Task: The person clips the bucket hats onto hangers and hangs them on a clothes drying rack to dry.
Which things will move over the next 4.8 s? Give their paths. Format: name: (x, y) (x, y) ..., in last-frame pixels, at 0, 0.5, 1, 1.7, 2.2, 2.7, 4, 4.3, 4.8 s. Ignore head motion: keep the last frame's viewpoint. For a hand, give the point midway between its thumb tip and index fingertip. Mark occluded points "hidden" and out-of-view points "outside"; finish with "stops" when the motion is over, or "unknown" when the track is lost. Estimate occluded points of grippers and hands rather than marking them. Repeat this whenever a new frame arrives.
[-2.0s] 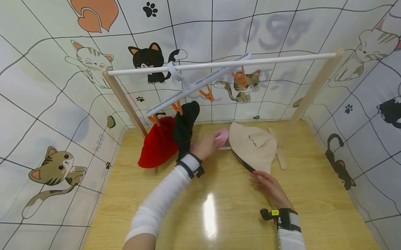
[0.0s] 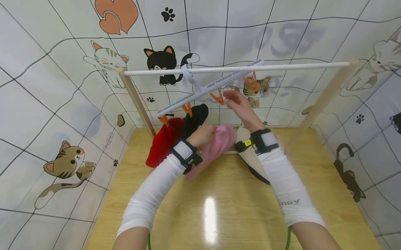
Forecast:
pink bucket hat: (216, 145) (216, 147) (217, 142) (216, 141) (214, 140) (215, 138) (224, 134) (222, 134) (228, 131)
pale blue hanger with orange clips: (207, 89) (207, 89) (205, 95) (203, 96) (200, 97) (200, 96) (211, 94) stops
left hand: (216, 136) (219, 133) (218, 128) (216, 127) (215, 125) (215, 125) (220, 125) (218, 122) (222, 127)
right hand: (227, 96) (218, 88) (213, 97) (215, 99) (215, 101) (216, 101) (241, 100) (245, 107) (255, 115)

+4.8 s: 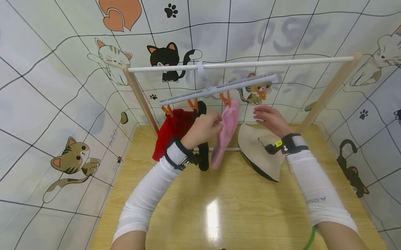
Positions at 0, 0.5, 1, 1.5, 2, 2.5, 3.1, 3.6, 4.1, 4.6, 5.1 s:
beige bucket hat: (259, 151) (259, 151) (259, 151) (273, 144) (272, 145) (270, 144) (260, 145) (251, 147) (251, 145) stops
left hand: (225, 123) (242, 136) (264, 143) (274, 155) (284, 160) (292, 172) (268, 175) (256, 172) (261, 157) (259, 157) (260, 152)
right hand: (258, 112) (270, 127) (280, 144) (294, 158) (302, 168) (303, 174) (298, 177) (295, 177) (294, 177) (293, 180) (289, 179)

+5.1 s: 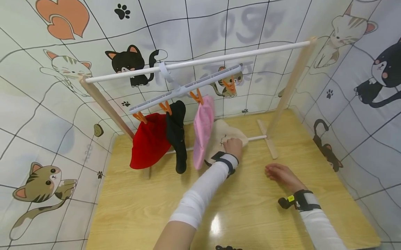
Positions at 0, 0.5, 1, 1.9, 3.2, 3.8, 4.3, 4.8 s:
beige bucket hat: (221, 139) (220, 132) (234, 127) (233, 131) (225, 136) (224, 134) (219, 135) (217, 134)
left hand: (240, 145) (240, 133) (235, 131) (231, 129) (228, 124) (227, 119) (222, 119) (218, 119)
right hand: (270, 168) (269, 168) (264, 164) (259, 146) (224, 76) (225, 87) stops

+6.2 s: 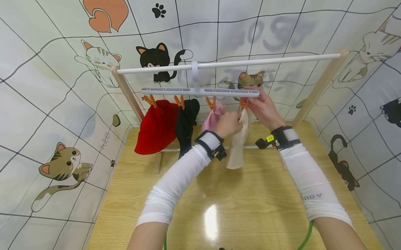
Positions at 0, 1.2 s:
beige bucket hat: (238, 140) (249, 134)
pale blue hanger with orange clips: (199, 92) (208, 92)
left hand: (242, 125) (247, 132)
right hand: (249, 93) (263, 88)

